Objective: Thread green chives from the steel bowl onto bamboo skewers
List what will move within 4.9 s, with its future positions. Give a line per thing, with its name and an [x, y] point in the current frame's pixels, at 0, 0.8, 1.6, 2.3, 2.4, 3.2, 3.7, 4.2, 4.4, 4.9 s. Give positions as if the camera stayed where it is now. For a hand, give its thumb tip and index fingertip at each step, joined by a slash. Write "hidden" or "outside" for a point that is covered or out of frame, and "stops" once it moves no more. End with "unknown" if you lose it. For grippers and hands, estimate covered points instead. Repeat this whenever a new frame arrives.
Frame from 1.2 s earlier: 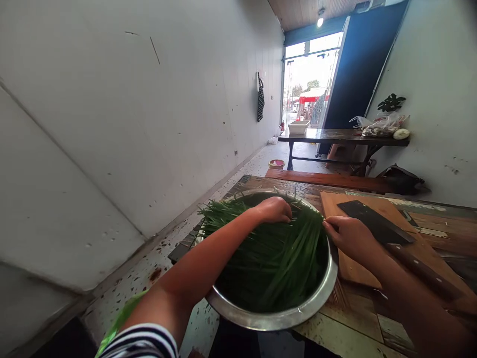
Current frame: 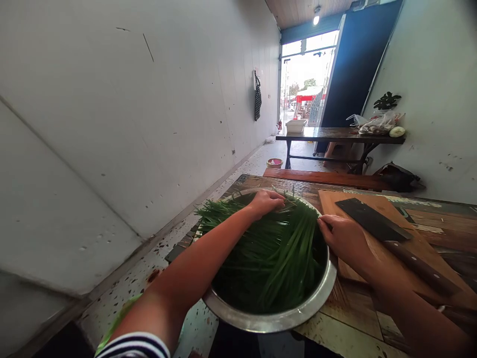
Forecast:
left hand: [284, 201]/[286, 201] [286, 200]/[287, 200] [288, 202]/[290, 201] [285, 216]/[284, 214] [284, 215]/[285, 214] [284, 199]/[287, 202] [285, 200]/[286, 200] stops

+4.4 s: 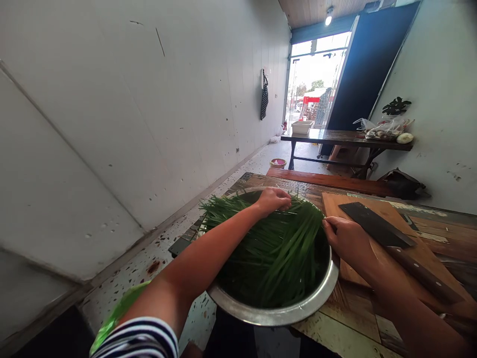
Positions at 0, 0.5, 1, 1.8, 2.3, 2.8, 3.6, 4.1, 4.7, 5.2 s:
left hand: [290, 200]/[291, 200] [291, 202]/[293, 200] [283, 199]/[288, 199] [284, 215]/[286, 218] [287, 203]/[290, 205] [291, 200]/[291, 199] [288, 203]/[289, 199] [290, 197]/[289, 199] [284, 197]/[287, 198] [291, 200]/[290, 201]

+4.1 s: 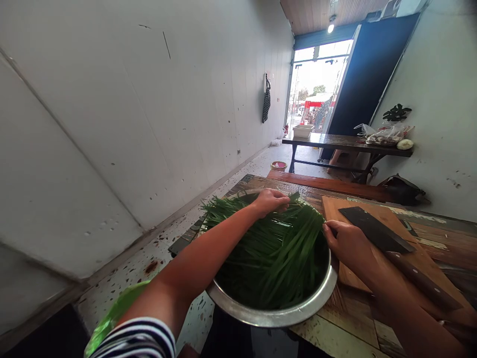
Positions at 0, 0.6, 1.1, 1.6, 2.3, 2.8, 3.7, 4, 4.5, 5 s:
left hand: [291, 199]/[289, 202] [285, 200]/[287, 201] [291, 203]/[290, 203] [291, 204]/[291, 204] [290, 202]/[292, 203] [289, 202]/[291, 203] [290, 202]/[292, 202] [292, 203]/[294, 203] [297, 207]/[301, 205] [291, 215]/[289, 214]

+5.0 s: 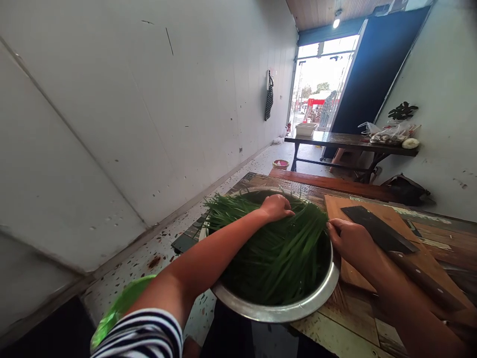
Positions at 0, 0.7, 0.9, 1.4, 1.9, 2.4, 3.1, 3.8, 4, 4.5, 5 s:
left hand: [293, 213]/[291, 212] [297, 205]/[298, 202] [297, 205]/[298, 202] [295, 203]/[296, 200] [296, 204]/[296, 200] [290, 206]/[293, 205] [293, 204]/[294, 201] [290, 205]/[296, 200] [290, 205]/[296, 199] [297, 210]/[304, 209] [290, 213]/[291, 213]

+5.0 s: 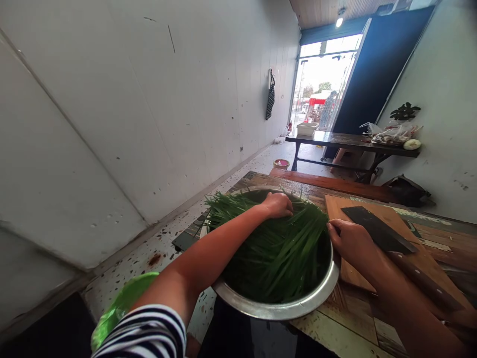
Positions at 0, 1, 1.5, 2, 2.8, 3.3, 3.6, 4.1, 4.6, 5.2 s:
bamboo skewer threaded with green chives: [304, 242] [303, 241] [304, 242] [304, 241] [305, 240] [313, 224] [345, 216] [369, 196] [446, 192] [371, 229]
left hand: [291, 213]/[292, 213] [296, 202]/[298, 199] [295, 200]/[295, 200] [296, 202]/[297, 201] [303, 204]/[305, 205] [319, 225]/[315, 225] [311, 237]/[301, 236] [301, 231]/[285, 232] stops
right hand: [328, 224]/[326, 229] [326, 225]/[325, 230] [327, 224]/[325, 230] [327, 224]/[325, 230] [328, 223]/[325, 228] [338, 214]/[330, 213] [379, 206]/[370, 207] [433, 176]/[420, 179] outside [405, 235]/[409, 240]

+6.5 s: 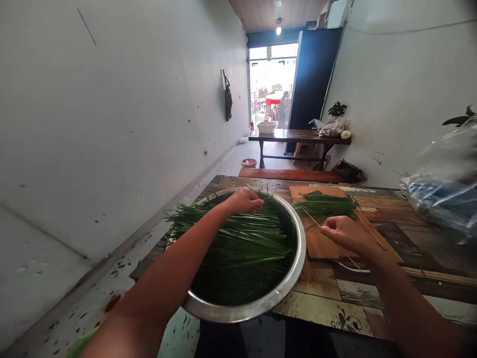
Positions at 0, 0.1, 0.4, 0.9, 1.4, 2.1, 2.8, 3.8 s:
thin bamboo skewer: [330, 235] [336, 238] [334, 229] [295, 226] [294, 226] [294, 226] [293, 228] [296, 230]
few loose green chives: [255, 207] [255, 207] [257, 207] [266, 206] [254, 212] [255, 207] stops
left hand: [265, 203]/[260, 209] [264, 201]/[259, 208] [268, 201]/[264, 208] [277, 193]/[275, 199] [259, 209]/[260, 208] [261, 201]/[261, 203] stops
right hand: [320, 229]/[327, 237] [328, 230]/[336, 238] [322, 225]/[329, 233] [281, 209]/[278, 208] [280, 211]/[274, 208] [279, 212]/[273, 209] [279, 213]/[272, 210] [281, 214]/[275, 215]

